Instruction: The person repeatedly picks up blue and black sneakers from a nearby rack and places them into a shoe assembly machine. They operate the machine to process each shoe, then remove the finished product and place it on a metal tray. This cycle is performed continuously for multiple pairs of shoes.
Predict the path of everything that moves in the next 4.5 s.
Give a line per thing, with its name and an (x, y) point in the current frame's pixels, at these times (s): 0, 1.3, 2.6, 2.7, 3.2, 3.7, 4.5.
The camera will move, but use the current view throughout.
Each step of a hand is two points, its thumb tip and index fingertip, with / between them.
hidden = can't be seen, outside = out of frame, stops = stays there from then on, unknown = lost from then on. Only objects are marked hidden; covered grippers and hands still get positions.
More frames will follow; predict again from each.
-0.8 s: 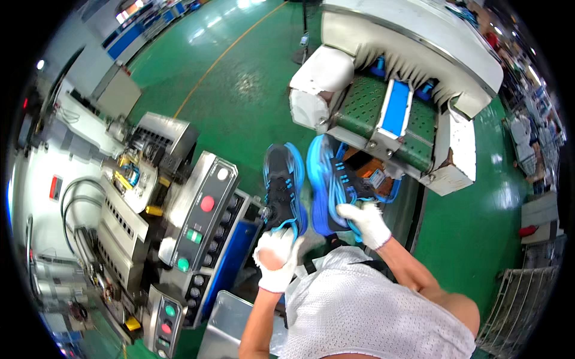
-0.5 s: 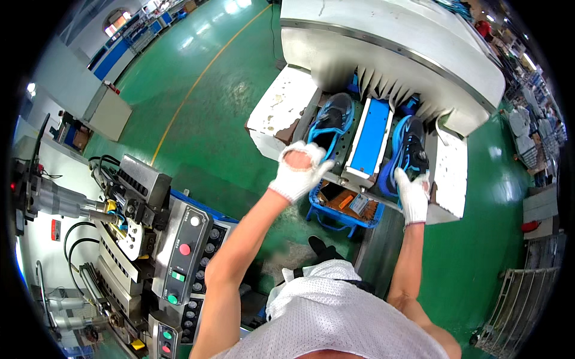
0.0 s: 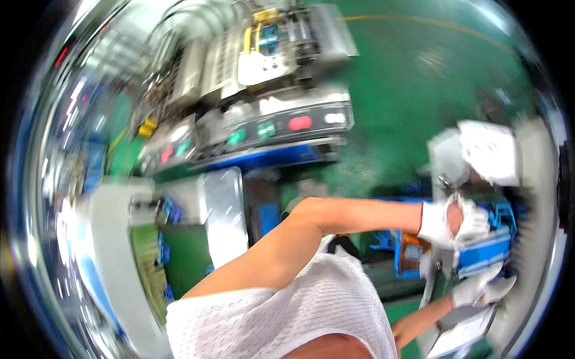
blue and black sneaker: (497, 216) hidden (511, 218) (511, 218) (511, 218) hidden hidden
blue and black sneaker: (162, 249) (129, 252) (303, 83) (297, 74) (275, 36) (281, 43) hidden
blue and black sneaker: (268, 39) hidden (288, 51) (284, 45) (215, 159) (221, 249) (228, 239)
left hand: (461, 244)/(474, 227) (181, 245)/(177, 249) (288, 44)/(279, 45) (280, 37)/(278, 40) (214, 184)/(208, 177) (227, 249)/(227, 260) (234, 268)/(229, 280)
right hand: (495, 258)/(507, 266) (282, 204)/(285, 189) (340, 171)/(350, 166) (340, 159)/(344, 157) (285, 40)/(293, 40) (272, 44)/(285, 35) (236, 250)/(231, 233)

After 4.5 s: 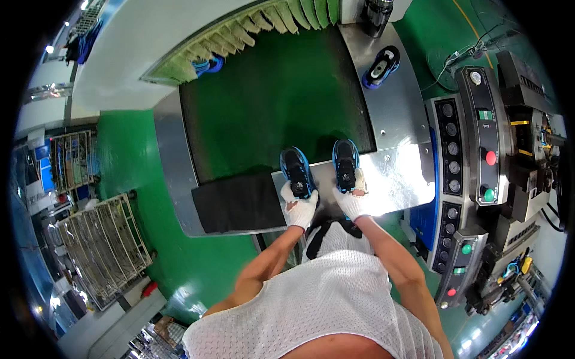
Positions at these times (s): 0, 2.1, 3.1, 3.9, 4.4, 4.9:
blue and black sneaker: (208, 66) (208, 66) (213, 73) (454, 216) (463, 256) (503, 237)
left hand: (315, 193)/(291, 181) (367, 155)/(366, 147) (205, 77)/(201, 76) (479, 215)/(492, 202) (525, 139)/(530, 120) (538, 132)/(537, 104)
right hand: (339, 190)/(357, 174) (399, 290)/(409, 283) (409, 235)/(416, 229) (441, 219)/(451, 200) (450, 278)/(449, 273) (498, 253)/(495, 248)

